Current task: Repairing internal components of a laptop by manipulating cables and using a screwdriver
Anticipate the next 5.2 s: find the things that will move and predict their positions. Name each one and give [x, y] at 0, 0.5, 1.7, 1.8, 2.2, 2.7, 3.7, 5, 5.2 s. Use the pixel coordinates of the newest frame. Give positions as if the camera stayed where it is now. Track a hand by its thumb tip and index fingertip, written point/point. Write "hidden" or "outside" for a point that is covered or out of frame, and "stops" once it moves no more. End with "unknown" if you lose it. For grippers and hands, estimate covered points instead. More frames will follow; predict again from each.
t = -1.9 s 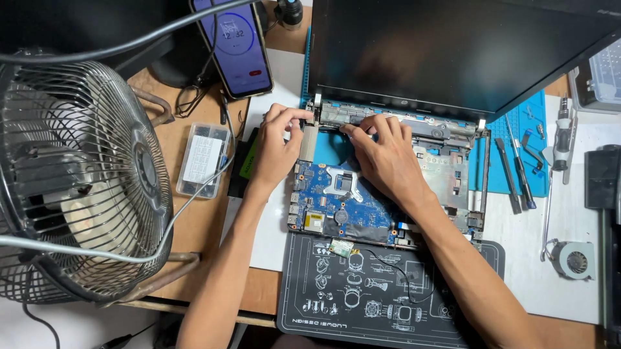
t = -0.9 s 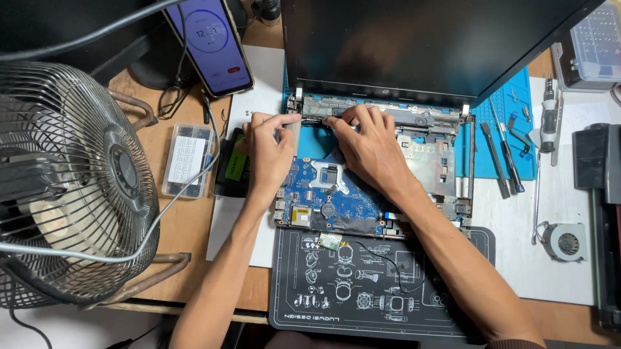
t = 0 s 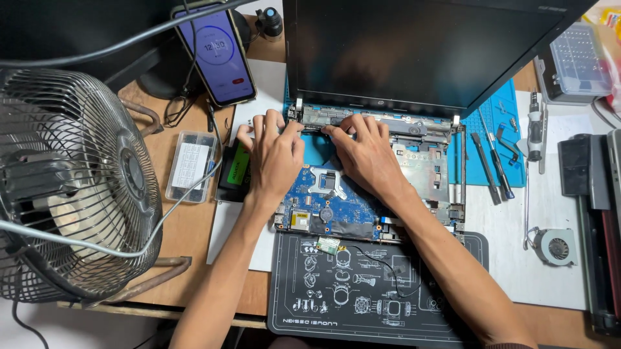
left hand: [289, 136]/[301, 134] [293, 122]/[297, 125] [301, 124]/[298, 118] stops

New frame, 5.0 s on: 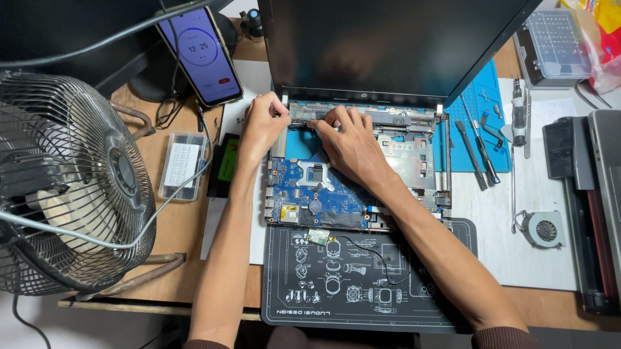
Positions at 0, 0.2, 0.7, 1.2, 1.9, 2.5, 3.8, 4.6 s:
left hand: [283, 119]/[286, 116] [284, 119]/[286, 116] [282, 118]/[284, 115] [284, 118]/[288, 114] [278, 119]/[286, 117] [269, 120]/[283, 114] [279, 107]/[271, 97] [286, 104]/[282, 101]

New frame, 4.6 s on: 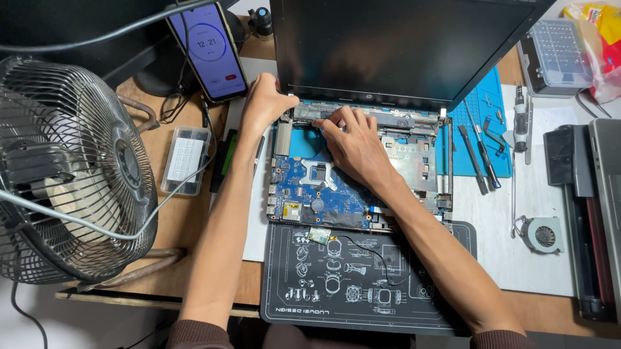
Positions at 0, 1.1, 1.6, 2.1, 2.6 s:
left hand: [291, 103]/[287, 100] [280, 122]/[292, 106] [270, 124]/[286, 124] [278, 133]/[290, 125] [282, 133]/[292, 127]

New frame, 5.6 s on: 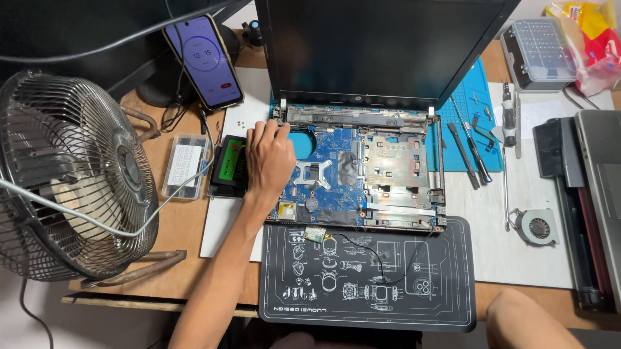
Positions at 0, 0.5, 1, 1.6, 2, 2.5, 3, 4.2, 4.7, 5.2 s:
black and blue handled screwdriver: [472, 142] [472, 142] [472, 142] [472, 142] [472, 142] [472, 142] [474, 137] [394, 175] [387, 181] [385, 181]
left hand: [280, 136]/[288, 129] [280, 136]/[288, 128] [279, 138]/[288, 130] [282, 137]/[290, 131] [290, 139]/[296, 130] [318, 151]/[331, 140] [330, 159]/[342, 150] [354, 176]/[368, 165] [355, 176]/[368, 167] [358, 181]/[366, 171]

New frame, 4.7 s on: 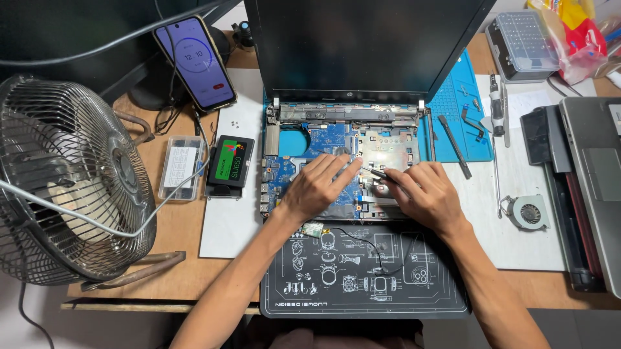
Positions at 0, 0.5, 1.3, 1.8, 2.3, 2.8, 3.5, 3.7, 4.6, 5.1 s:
black and blue handled screwdriver: [380, 174] [379, 175] [378, 176] [378, 178] [381, 171] [383, 168] [383, 169] [383, 169] [398, 157] [327, 136]
left hand: [349, 171]/[361, 162] [353, 176]/[359, 166] [353, 173]/[356, 171] [354, 175]/[356, 170] [346, 168]/[351, 164] [315, 144]/[321, 144] [310, 145]/[325, 141] [309, 146]/[325, 143] [274, 125]/[289, 115] [262, 124]/[267, 120]
right hand: [392, 177]/[390, 173] [388, 178]/[386, 173] [385, 179]/[384, 174] [384, 181]/[383, 175] [395, 175]/[392, 170] [397, 172]/[396, 169] [398, 174]/[394, 170] [398, 174]/[395, 168] [411, 165]/[407, 156] [347, 129]/[376, 100]

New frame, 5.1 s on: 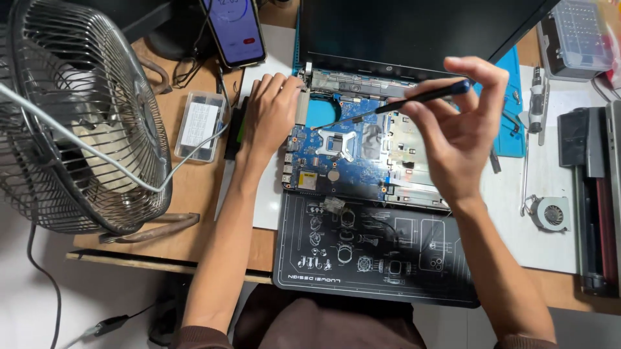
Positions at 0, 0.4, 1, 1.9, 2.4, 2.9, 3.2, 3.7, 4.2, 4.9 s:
black and blue handled screwdriver: [393, 106] [309, 99] [305, 106] [298, 91] [299, 96] [294, 100] [291, 99] [290, 101] [292, 98] [322, 70]
left hand: [294, 90]/[299, 86] [306, 104]/[297, 90] [303, 93]/[304, 99] [300, 121]/[297, 108] [309, 117]/[303, 104] [300, 121]/[308, 99] [295, 121]/[302, 104] [298, 123]/[299, 103] [297, 111]/[299, 103] [282, 94]/[302, 92]
right hand: [405, 102]/[452, 72] [310, 111]/[324, 84] [292, 113]/[307, 85] [293, 100]/[296, 78] [293, 104]/[300, 83] [292, 107]/[297, 87] [293, 105]/[292, 86] [292, 106]/[290, 89] [294, 105]/[293, 86] [316, 78]/[335, 25]

